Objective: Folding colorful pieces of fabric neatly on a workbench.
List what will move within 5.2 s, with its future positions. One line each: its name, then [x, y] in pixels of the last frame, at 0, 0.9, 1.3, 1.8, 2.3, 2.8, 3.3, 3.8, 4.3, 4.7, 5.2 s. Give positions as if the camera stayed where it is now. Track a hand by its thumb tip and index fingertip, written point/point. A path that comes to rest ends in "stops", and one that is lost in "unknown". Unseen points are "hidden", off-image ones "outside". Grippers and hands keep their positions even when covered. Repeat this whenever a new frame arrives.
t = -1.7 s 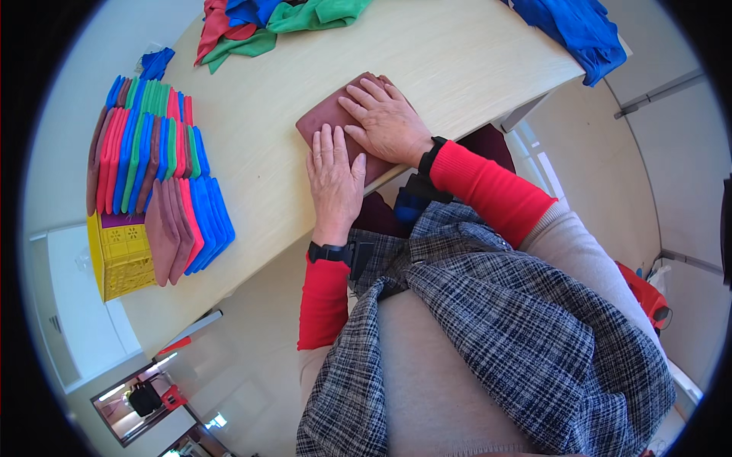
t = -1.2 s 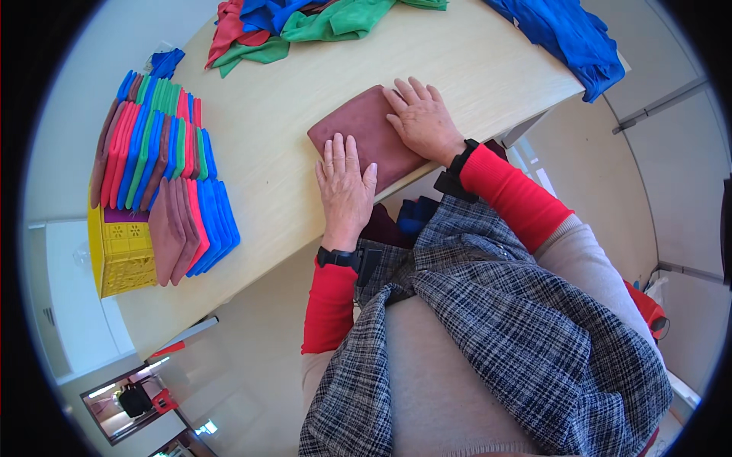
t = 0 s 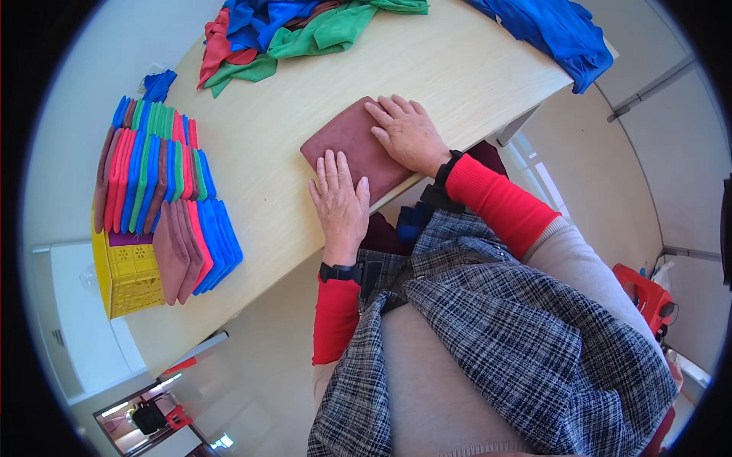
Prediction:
right hand: [375, 131]/[373, 106] [352, 161]/[346, 131] [375, 139]/[372, 111] [337, 157]/[331, 131] [348, 140]/[346, 116] [360, 134]/[357, 112] [325, 190]/[320, 157] [373, 160]/[367, 129] [400, 165]/[398, 152] [368, 140]/[366, 124] [356, 156]/[353, 118]

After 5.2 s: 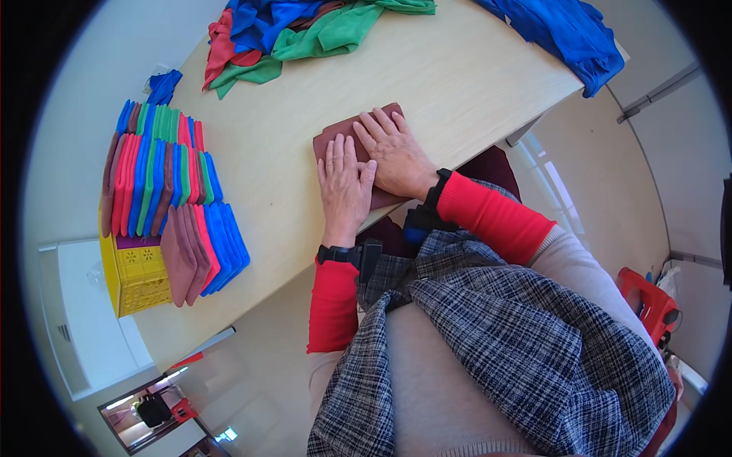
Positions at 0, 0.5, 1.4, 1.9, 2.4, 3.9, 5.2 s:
mauve brown cloth: [366, 154] [366, 160] [369, 160] [360, 165] stops
left hand: [372, 162]/[348, 138] [349, 159]/[320, 142] [350, 148]/[328, 128] [368, 174]/[346, 151] [374, 180]/[352, 153] [363, 304]/[365, 289] outside
right hand: [362, 161]/[359, 122] [368, 148]/[373, 113] [362, 145]/[360, 114] [371, 152]/[379, 117] [345, 182]/[335, 146] [344, 179]/[329, 152] [346, 179]/[333, 152]

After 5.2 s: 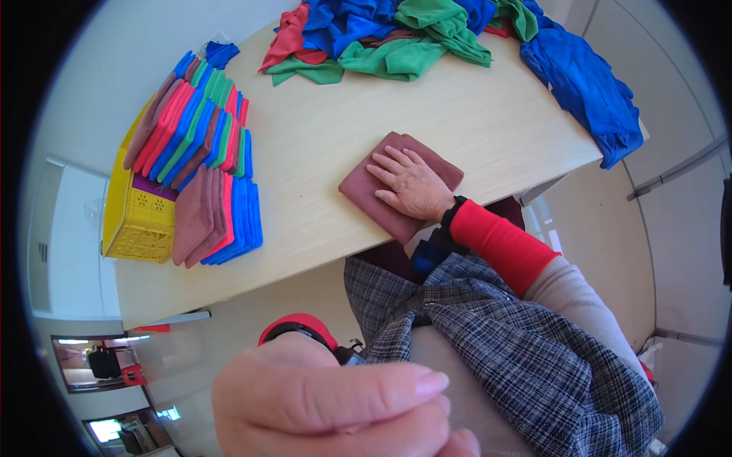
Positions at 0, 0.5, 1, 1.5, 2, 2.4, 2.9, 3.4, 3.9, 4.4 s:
mauve brown cloth: [399, 185] [399, 185] [399, 185] [387, 211] [302, 258] [151, 203] [183, 200] [181, 209] stops
green cloth: [444, 25] [444, 25] [444, 25] [444, 25] [444, 25] [444, 25] [444, 25] [444, 25] [446, 11] [443, 8]
left hand: outside [406, 204]/[375, 174] [405, 212]/[374, 180] [368, 254]/[365, 241] [275, 268]/[277, 249] [138, 223]/[144, 210] [163, 219]/[172, 209] [251, 231]/[263, 225] [355, 218]/[356, 219] [358, 216]/[359, 217]
right hand: [380, 190]/[374, 163] [379, 189]/[372, 164] [393, 170]/[389, 144] [390, 187]/[390, 156] [397, 207]/[390, 179] [405, 207]/[397, 180] [402, 206]/[396, 179] [416, 176]/[409, 164] [479, 67]/[481, 60] [476, 71]/[475, 65]

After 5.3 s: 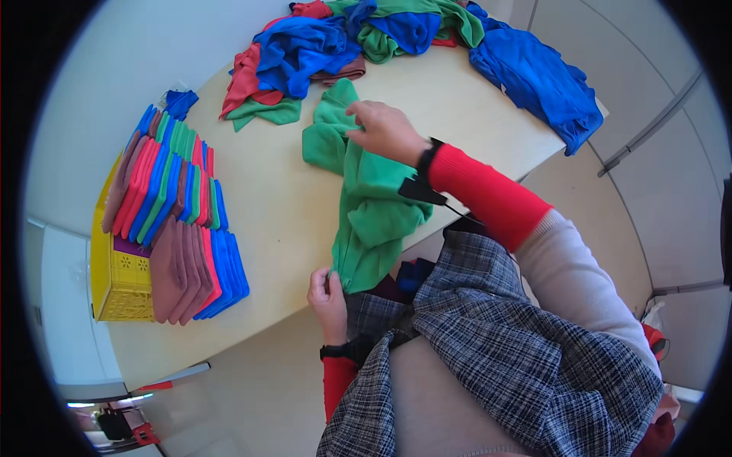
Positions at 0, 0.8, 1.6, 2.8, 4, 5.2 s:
green cloth: [373, 217] [378, 223] [357, 168] [391, 191] [376, 202] [339, 190]
green cloth: [331, 128] [467, 87] [493, 106] stops
left hand: [334, 273]/[334, 271] [316, 275]/[318, 276] [266, 239]/[269, 240] [324, 249]/[316, 239] [291, 287]/[288, 285] [135, 280]/[140, 272]
right hand: [351, 135]/[350, 118] [479, 98]/[477, 93] [381, 123]/[381, 118] [447, 131]/[440, 130] [364, 121]/[369, 119] [515, 28]/[507, 25]

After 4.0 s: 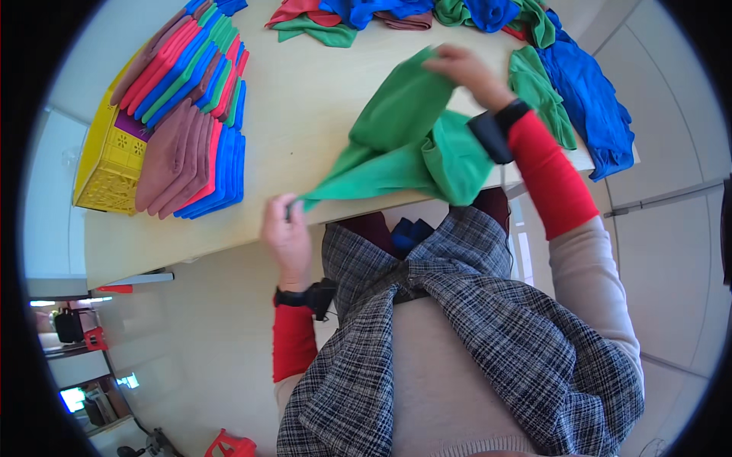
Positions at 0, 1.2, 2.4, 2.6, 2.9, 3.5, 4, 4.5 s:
green cloth: [409, 143] [386, 114] [406, 156] [408, 158] [409, 160] [406, 149] [396, 148] [419, 62]
left hand: [293, 203]/[290, 200] [127, 154]/[136, 148] [392, 139]/[388, 139] [396, 144]/[392, 144] [389, 143]/[393, 145] [341, 82]/[339, 85] [353, 80]/[351, 85] outside
right hand: [423, 65]/[426, 66] [591, 45]/[584, 40] [394, 142]/[395, 143] [400, 142]/[400, 138] [402, 147]/[400, 142] [413, 160]/[409, 151] [421, 168]/[418, 158] [548, 69]/[543, 55]

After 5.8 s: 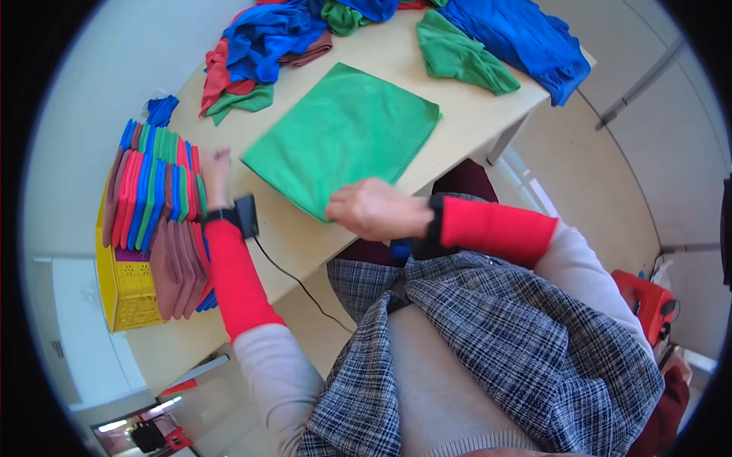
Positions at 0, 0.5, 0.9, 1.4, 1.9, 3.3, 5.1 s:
green cloth: [343, 139] [349, 156] [343, 164] stops
left hand: [223, 156]/[226, 150] [328, 251]/[325, 242] [313, 263]/[313, 253] [311, 269]/[309, 260] [329, 201]/[319, 177] [305, 171]/[284, 158] [343, 220]/[323, 197]
right hand: [342, 221]/[337, 217] [340, 232]/[341, 222] [399, 185]/[394, 158] [418, 165]/[417, 150] [375, 165]/[377, 132] [325, 158]/[319, 130] [362, 184]/[355, 151]

